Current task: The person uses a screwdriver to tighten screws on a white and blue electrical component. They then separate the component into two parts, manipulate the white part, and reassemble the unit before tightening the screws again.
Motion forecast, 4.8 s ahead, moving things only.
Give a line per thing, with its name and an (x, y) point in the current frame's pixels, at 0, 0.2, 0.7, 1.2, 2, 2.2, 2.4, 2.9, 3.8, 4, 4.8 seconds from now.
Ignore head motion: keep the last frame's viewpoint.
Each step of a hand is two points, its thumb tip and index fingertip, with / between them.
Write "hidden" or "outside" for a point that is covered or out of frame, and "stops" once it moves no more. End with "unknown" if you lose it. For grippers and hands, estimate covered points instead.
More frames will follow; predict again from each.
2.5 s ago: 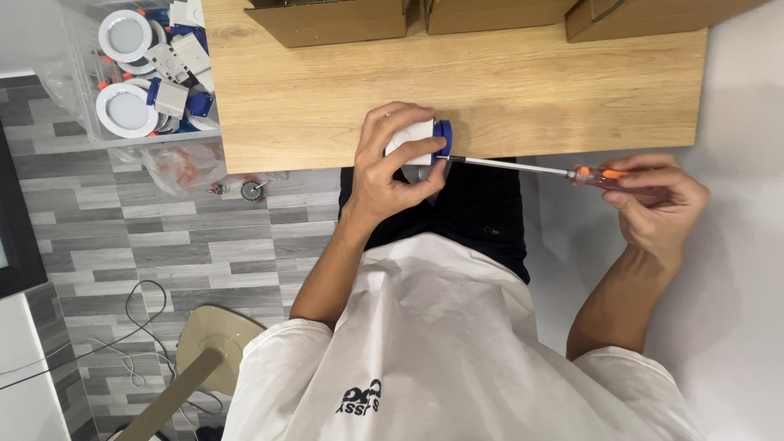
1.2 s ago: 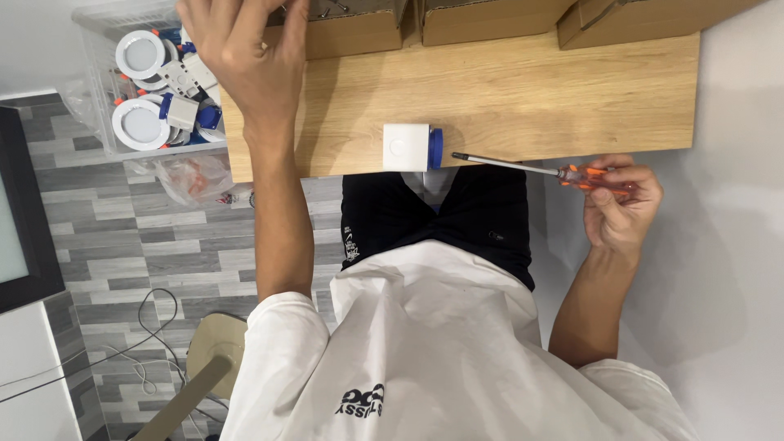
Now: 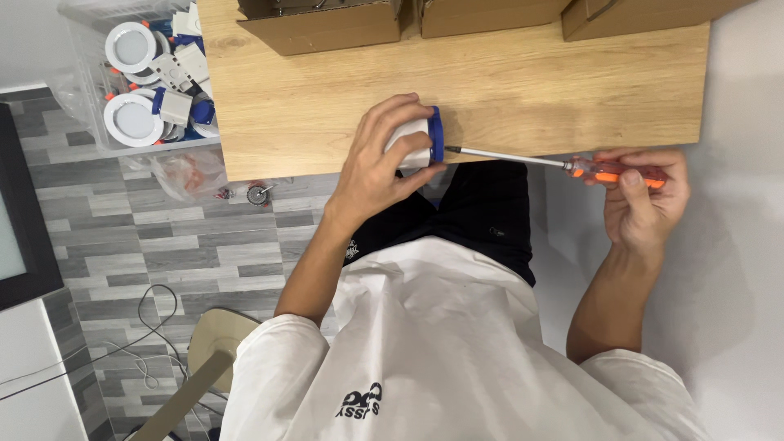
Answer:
left hand: (447, 161)/(428, 143) (446, 159)/(426, 148) (444, 160)/(431, 145) (443, 161)/(434, 144) (442, 160)/(436, 142) (443, 160)/(437, 142) (444, 159)/(438, 142) (451, 157)/(443, 140) stops
right hand: (626, 170)/(631, 164) (621, 172)/(626, 165) (617, 174)/(623, 167) (619, 166)/(619, 163) (623, 167)/(620, 164) (625, 167)/(618, 164) (630, 158)/(604, 161) (592, 180)/(603, 164) (593, 176)/(607, 154) (611, 153)/(602, 155) (598, 169)/(605, 156)

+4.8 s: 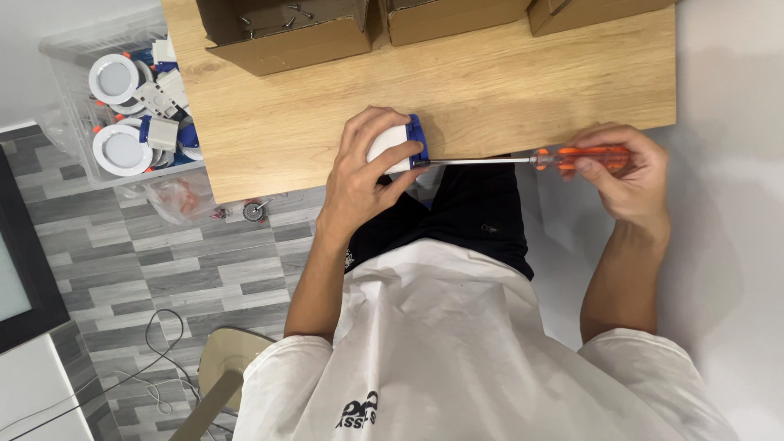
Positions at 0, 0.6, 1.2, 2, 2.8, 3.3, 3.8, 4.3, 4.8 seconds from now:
left hand: (427, 163)/(419, 147) (427, 164)/(419, 146) (427, 164)/(419, 147) (427, 165)/(417, 148) (425, 165)/(417, 149) (426, 165)/(416, 151) (410, 167)/(415, 153) (404, 169)/(412, 157) (410, 162)/(411, 158)

